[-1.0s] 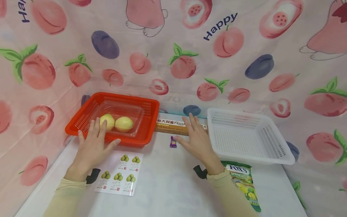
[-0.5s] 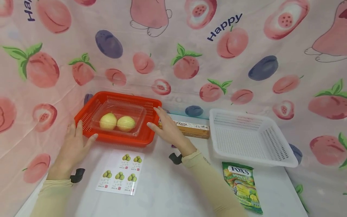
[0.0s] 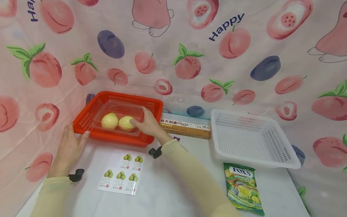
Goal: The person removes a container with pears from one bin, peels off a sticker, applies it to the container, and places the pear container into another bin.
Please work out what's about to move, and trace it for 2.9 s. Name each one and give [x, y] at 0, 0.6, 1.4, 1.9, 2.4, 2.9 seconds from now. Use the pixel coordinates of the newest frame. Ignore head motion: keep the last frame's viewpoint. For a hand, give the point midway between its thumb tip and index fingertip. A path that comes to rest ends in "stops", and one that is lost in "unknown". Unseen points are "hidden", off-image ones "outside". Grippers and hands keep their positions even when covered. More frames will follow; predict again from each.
clear plastic container of pears: [119, 118] [120, 118] [120, 118] [120, 116] [123, 112] [137, 113]
right hand: [138, 113] [142, 114] [137, 120] [140, 117] [143, 112] [161, 112]

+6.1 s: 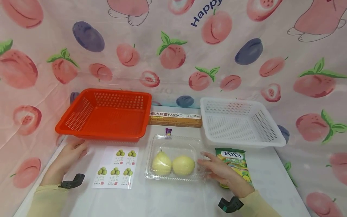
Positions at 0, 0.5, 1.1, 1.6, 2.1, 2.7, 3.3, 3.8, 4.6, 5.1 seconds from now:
white sheet of pear stickers: [116, 167] [116, 167] [116, 167] [117, 170] [116, 172] [123, 175] [135, 179] [135, 183] [127, 181] [121, 179]
pear label sticker: [120, 157] [120, 157] [120, 157] [120, 159] [116, 160] [123, 161] [139, 162] [146, 166] [151, 163] [162, 159]
left hand: [90, 142] [106, 145] [114, 149] [111, 153] [105, 154] [111, 153] [128, 152] [133, 154] [123, 157] [117, 156]
right hand: [201, 156] [206, 152] [209, 145] [210, 143] [206, 140] [181, 147] [158, 153] [152, 159] [157, 157] [167, 154]

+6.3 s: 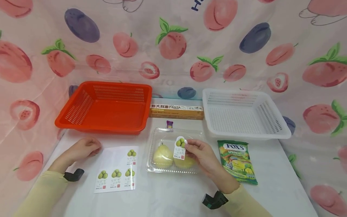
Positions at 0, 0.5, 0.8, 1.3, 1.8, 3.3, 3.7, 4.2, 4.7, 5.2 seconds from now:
left hand: [103, 147] [144, 160] [168, 145] [176, 144] [177, 142] [175, 147] [171, 146] [153, 142] [151, 142] [153, 147]
right hand: [186, 144] [188, 145] [188, 144] [186, 142] [186, 138] [184, 142] [189, 139] [236, 126] [284, 124] [291, 126]

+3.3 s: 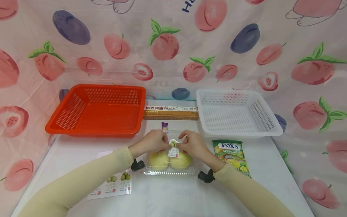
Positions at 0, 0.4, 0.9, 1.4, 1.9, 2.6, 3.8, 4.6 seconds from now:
clear plastic container of pears: [171, 154] [171, 154] [171, 154] [171, 154] [171, 154] [171, 153] [187, 130] [223, 104]
pear label sticker: [173, 148] [174, 148] [174, 148] [174, 148] [174, 148] [174, 148] [189, 123] [225, 94]
left hand: [170, 148] [166, 147] [148, 144] [146, 144] [148, 149] [150, 149] [160, 126] [199, 98]
right hand: [179, 142] [184, 139] [230, 126] [276, 122] [282, 123] [279, 124] stops

